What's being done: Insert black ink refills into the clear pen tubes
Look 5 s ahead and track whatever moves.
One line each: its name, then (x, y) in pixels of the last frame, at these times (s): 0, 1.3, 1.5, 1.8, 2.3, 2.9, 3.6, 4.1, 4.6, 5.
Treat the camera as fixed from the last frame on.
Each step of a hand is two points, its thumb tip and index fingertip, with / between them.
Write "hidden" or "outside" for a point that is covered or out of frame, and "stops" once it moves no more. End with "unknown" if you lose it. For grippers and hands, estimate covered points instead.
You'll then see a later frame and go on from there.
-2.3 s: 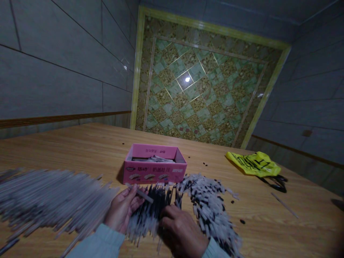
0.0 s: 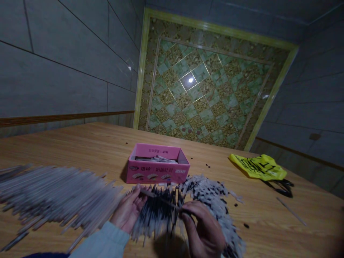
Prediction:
clear pen tube: (144, 191) (149, 189) (149, 189) (150, 190) (150, 190) (152, 193) (154, 195) (154, 197) (155, 199) (156, 199)
left hand: (141, 190)/(143, 187) (144, 193)/(146, 189) (144, 193)/(146, 189) (145, 193)/(146, 188) (146, 194)/(147, 190) (153, 194)/(150, 192) (153, 195)/(150, 192) (153, 196)/(150, 193) (159, 197)/(152, 195) (162, 197)/(155, 196)
right hand: (186, 216)/(185, 212) (189, 236)/(188, 234) outside (192, 234)/(188, 232) (190, 248)/(185, 251) (177, 207)/(177, 203) (180, 204)/(177, 202) (176, 208)/(178, 205) (174, 211)/(176, 208) (176, 205)/(176, 212)

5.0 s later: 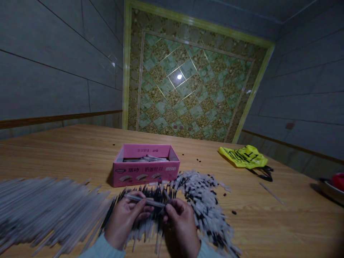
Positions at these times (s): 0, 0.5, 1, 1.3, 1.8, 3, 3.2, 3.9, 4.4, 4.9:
clear pen tube: (144, 201) (144, 201) (143, 200) (138, 197) (141, 193) (157, 209) (157, 207) (154, 210) (154, 206) (158, 156)
left hand: (149, 198)/(143, 197) (148, 198)/(142, 197) (148, 198)/(142, 197) (142, 193)/(140, 192) (144, 195)/(143, 201) (155, 210)/(157, 212) (156, 208)/(154, 221) (153, 210)/(156, 217) (146, 202)/(150, 201) (101, 201)/(97, 198)
right hand: (165, 203)/(166, 211) (168, 203)/(166, 219) (164, 208)/(165, 217) (176, 195)/(173, 215) (176, 210)/(170, 205) (172, 200)/(169, 199) (171, 204)/(168, 199) (171, 203)/(168, 204) (170, 198)/(169, 203) (165, 156)/(166, 156)

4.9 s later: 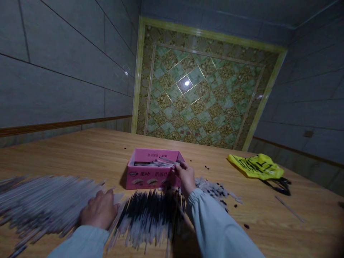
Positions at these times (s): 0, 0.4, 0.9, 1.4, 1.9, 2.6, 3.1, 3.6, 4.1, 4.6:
clear pen tube: hidden hidden (128, 191) (143, 197) (147, 197) (146, 198) (149, 201) (157, 208) (147, 199) (147, 199)
left hand: (116, 201)/(112, 198) (117, 205)/(118, 203) (127, 194)/(129, 193) (143, 193)/(142, 192) (145, 197)/(148, 192) (145, 198)/(147, 195) (147, 199)/(150, 196) (156, 204)/(157, 202) (148, 199)/(149, 195) (149, 199)/(152, 194)
right hand: (175, 162)/(175, 162) (175, 168)/(176, 163) (171, 235)/(159, 219) (169, 230)/(162, 226) (172, 227)/(162, 215) (188, 222)/(182, 214) (188, 223)/(182, 214) (178, 219)/(173, 207) (197, 206)/(191, 204) (197, 209)/(188, 198)

